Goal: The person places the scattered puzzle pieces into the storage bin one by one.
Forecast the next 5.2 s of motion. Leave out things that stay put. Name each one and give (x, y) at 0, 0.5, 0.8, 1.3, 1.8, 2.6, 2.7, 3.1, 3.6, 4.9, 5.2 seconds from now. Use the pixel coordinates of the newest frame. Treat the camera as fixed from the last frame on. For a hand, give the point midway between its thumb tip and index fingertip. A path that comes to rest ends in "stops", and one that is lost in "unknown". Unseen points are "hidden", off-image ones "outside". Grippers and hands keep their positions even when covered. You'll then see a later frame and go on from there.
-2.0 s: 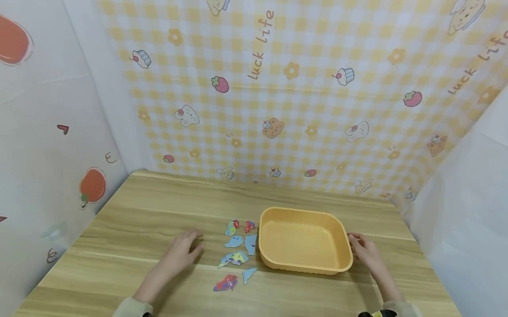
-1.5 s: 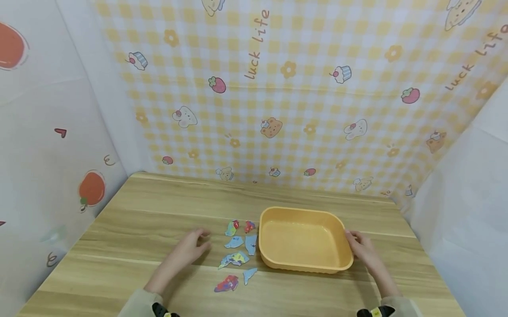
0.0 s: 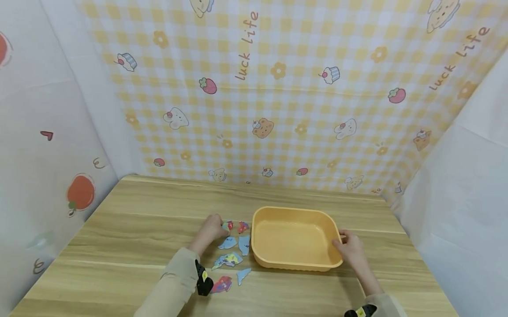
green and red puzzle piece: (228, 226) (230, 226) (229, 226) (232, 222) (245, 213) (273, 210) (277, 211) (289, 215) (301, 219) (310, 230) (310, 231)
left hand: (221, 234) (223, 232) (223, 229) (225, 222) (239, 212) (267, 209) (271, 210) (284, 215) (297, 220) (304, 228) (303, 225)

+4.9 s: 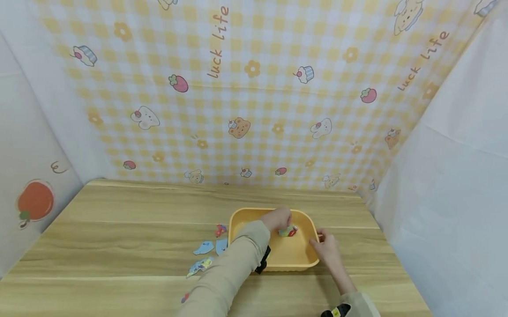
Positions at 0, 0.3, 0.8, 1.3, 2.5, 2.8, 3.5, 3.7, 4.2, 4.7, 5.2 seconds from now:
small red and purple puzzle piece: (221, 231) (221, 231) (221, 231) (221, 231) (221, 231) (222, 230) (221, 229) (221, 227) (218, 224) (216, 223) (215, 221)
left hand: (282, 229) (281, 225) (280, 224) (259, 214) (216, 230) (216, 231) (216, 232) (216, 231) (217, 226) (214, 222) (213, 220)

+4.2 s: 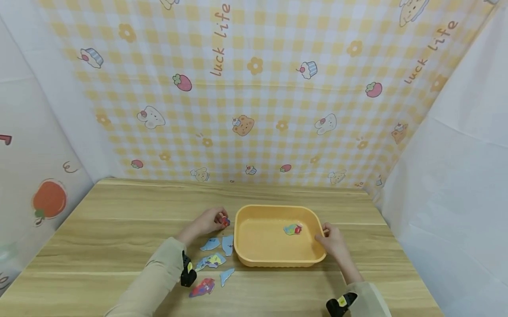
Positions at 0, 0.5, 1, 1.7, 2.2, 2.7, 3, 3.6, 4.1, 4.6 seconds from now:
small red and purple puzzle piece: (224, 221) (222, 221) (221, 218) (221, 213) (225, 210) (228, 207) (231, 205) (238, 203) (247, 204) (258, 208)
left hand: (222, 224) (220, 219) (219, 217) (219, 213) (222, 208) (225, 204) (228, 203) (234, 201) (244, 201) (254, 206)

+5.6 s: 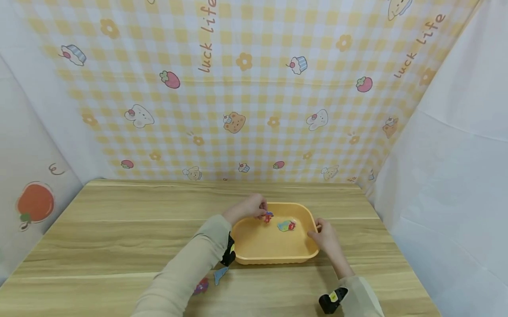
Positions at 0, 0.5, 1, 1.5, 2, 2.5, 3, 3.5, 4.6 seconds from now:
left hand: (263, 215) (266, 220) (267, 221) (267, 222) (263, 219) (255, 210) (243, 200) (222, 211) (220, 243)

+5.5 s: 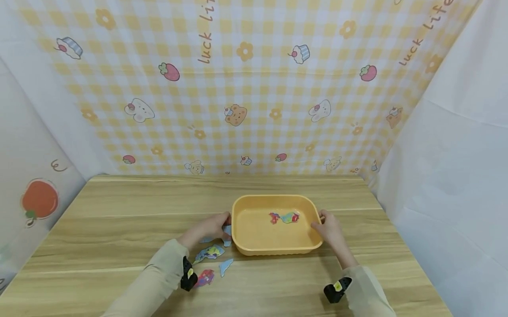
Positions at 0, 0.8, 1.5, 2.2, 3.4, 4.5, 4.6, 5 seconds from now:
wide light blue puzzle piece: (227, 234) (226, 232) (222, 222) (222, 206) (255, 210) (254, 217) stops
left hand: (227, 233) (226, 229) (221, 218) (223, 201) (257, 211) stops

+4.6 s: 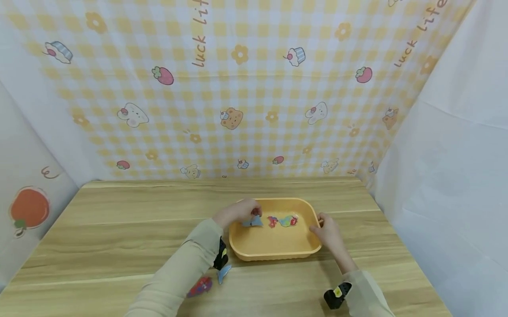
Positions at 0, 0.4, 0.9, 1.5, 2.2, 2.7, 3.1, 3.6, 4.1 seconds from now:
left hand: (254, 219) (255, 219) (256, 218) (254, 216) (254, 213) (235, 205) (216, 217) (207, 241) (206, 243)

